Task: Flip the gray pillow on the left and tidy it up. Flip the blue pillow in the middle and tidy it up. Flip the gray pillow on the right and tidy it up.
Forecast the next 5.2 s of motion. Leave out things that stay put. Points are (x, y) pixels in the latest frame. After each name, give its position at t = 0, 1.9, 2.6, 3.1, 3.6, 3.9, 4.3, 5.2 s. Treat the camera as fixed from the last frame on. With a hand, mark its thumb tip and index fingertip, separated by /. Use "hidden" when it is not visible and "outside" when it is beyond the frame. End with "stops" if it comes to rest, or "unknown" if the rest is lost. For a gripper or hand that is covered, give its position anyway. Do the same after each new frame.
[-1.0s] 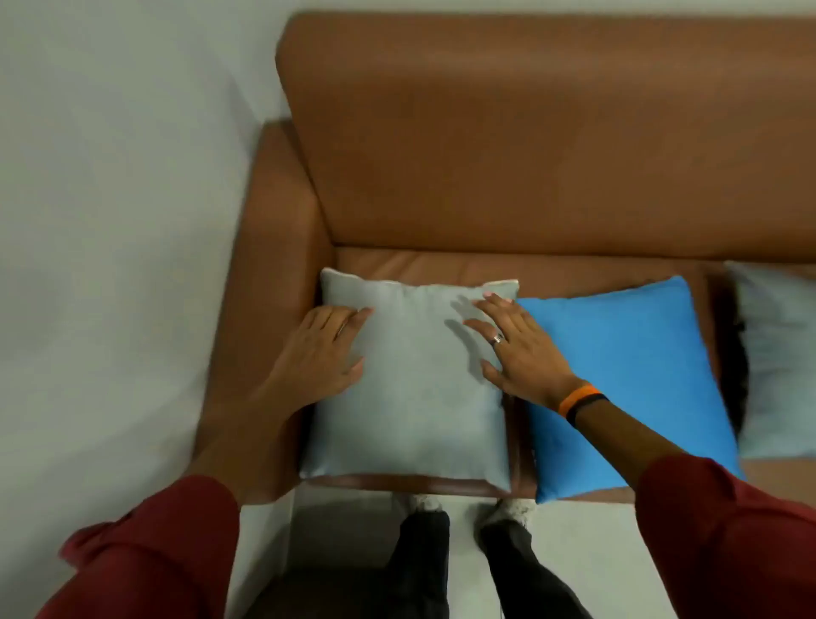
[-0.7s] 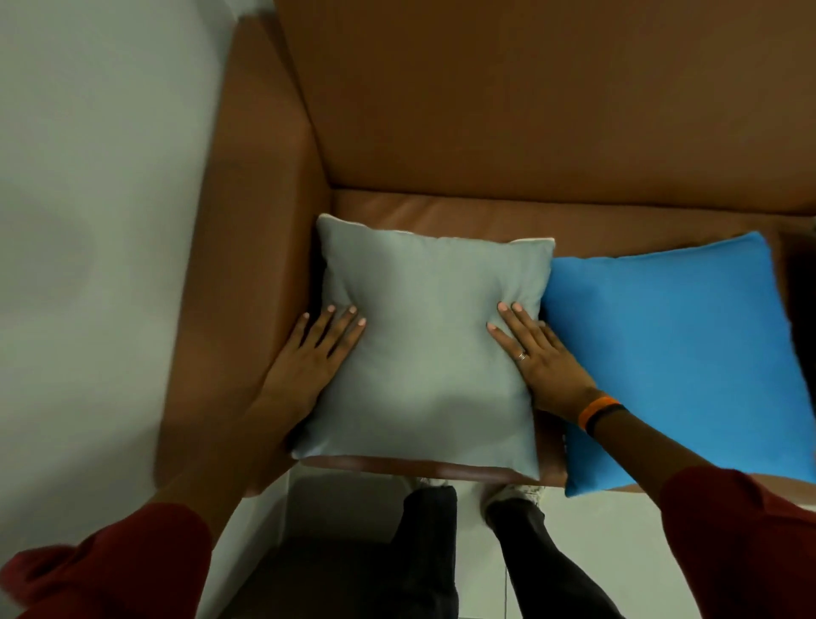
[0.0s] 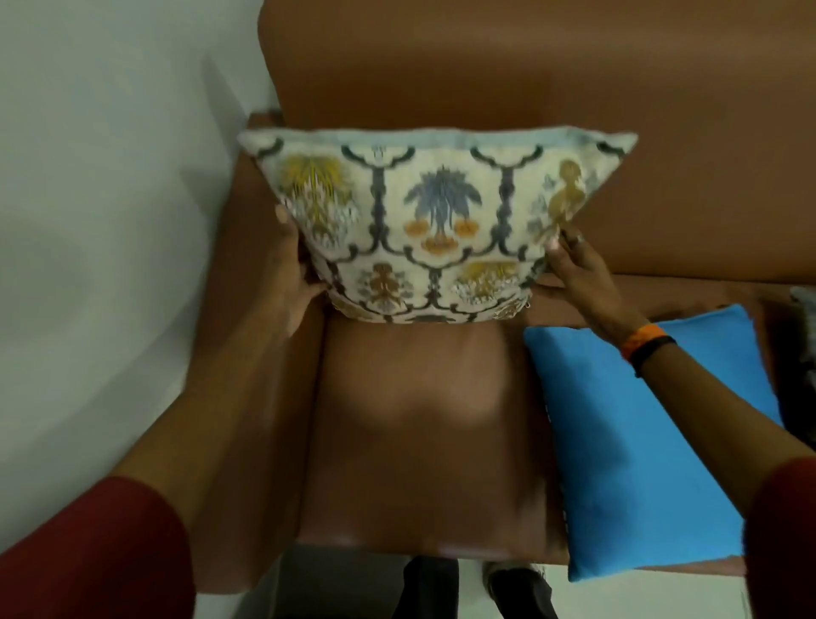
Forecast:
gray pillow with cream floral front: (433, 223) (563, 315) stops
blue pillow with patterned front: (657, 440) (768, 275) (724, 242) stops
gray pillow with cream floral front: (806, 338) (806, 338) (806, 338) (806, 338) outside outside outside outside
left hand: (294, 218)/(304, 218) (620, 295)/(609, 260) (716, 267)/(742, 227) (775, 409)/outside outside outside outside outside
right hand: (545, 241)/(536, 230) outside (731, 261)/(761, 224) outside outside outside outside outside

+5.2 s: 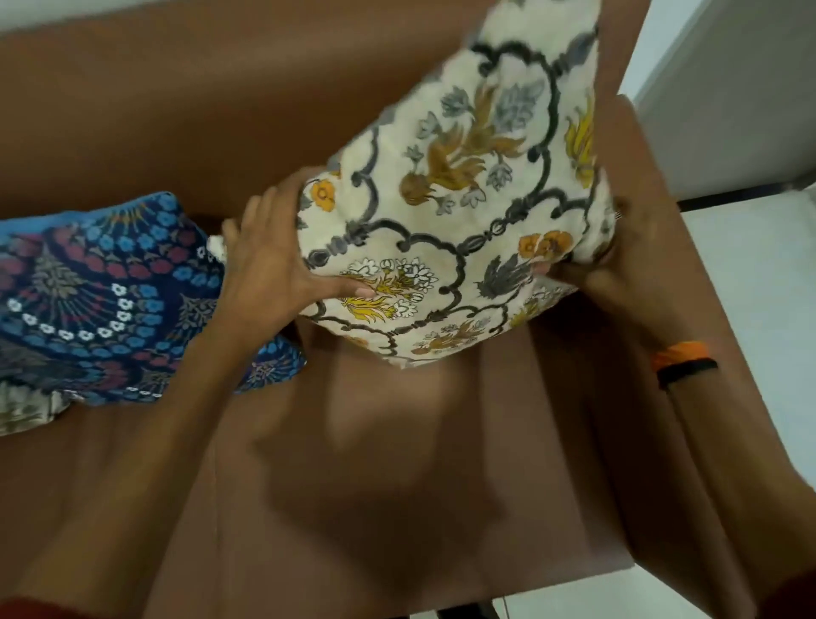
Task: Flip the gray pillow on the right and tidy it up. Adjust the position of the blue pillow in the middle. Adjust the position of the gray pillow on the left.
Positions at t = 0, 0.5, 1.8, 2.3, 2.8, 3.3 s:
gray pillow with cream floral front: (28, 408) (28, 408) (28, 408) (28, 408) outside outside
blue pillow with patterned front: (108, 304) (108, 304) (88, 279) outside outside outside
gray pillow with cream floral front: (465, 217) (469, 223) (193, 310) (193, 310) hidden hidden
left hand: (386, 295)/(324, 174) (400, 309)/(328, 191) (27, 386)/outside outside outside outside
right hand: (524, 264)/(565, 191) (549, 270)/(618, 180) (156, 332)/(210, 240) (14, 385)/(29, 349) outside outside

